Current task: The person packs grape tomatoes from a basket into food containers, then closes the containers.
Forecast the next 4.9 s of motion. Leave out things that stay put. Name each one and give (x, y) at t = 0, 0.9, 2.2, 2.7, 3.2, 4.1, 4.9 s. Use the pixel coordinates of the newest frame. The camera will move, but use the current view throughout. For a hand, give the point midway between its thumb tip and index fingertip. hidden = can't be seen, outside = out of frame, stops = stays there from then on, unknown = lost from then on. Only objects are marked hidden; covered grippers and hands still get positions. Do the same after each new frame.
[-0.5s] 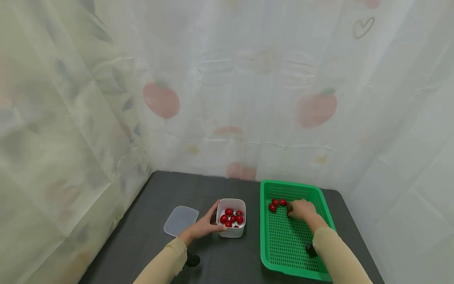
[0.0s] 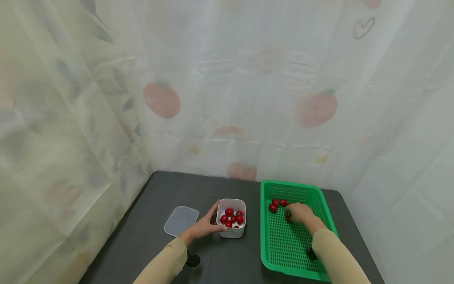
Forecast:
red grape tomato: (289, 218) (288, 219) (287, 219) (286, 219) (282, 206) (257, 198) hidden
right hand: (284, 218) (285, 219) (284, 221) (283, 220) (278, 208) (252, 199) unknown

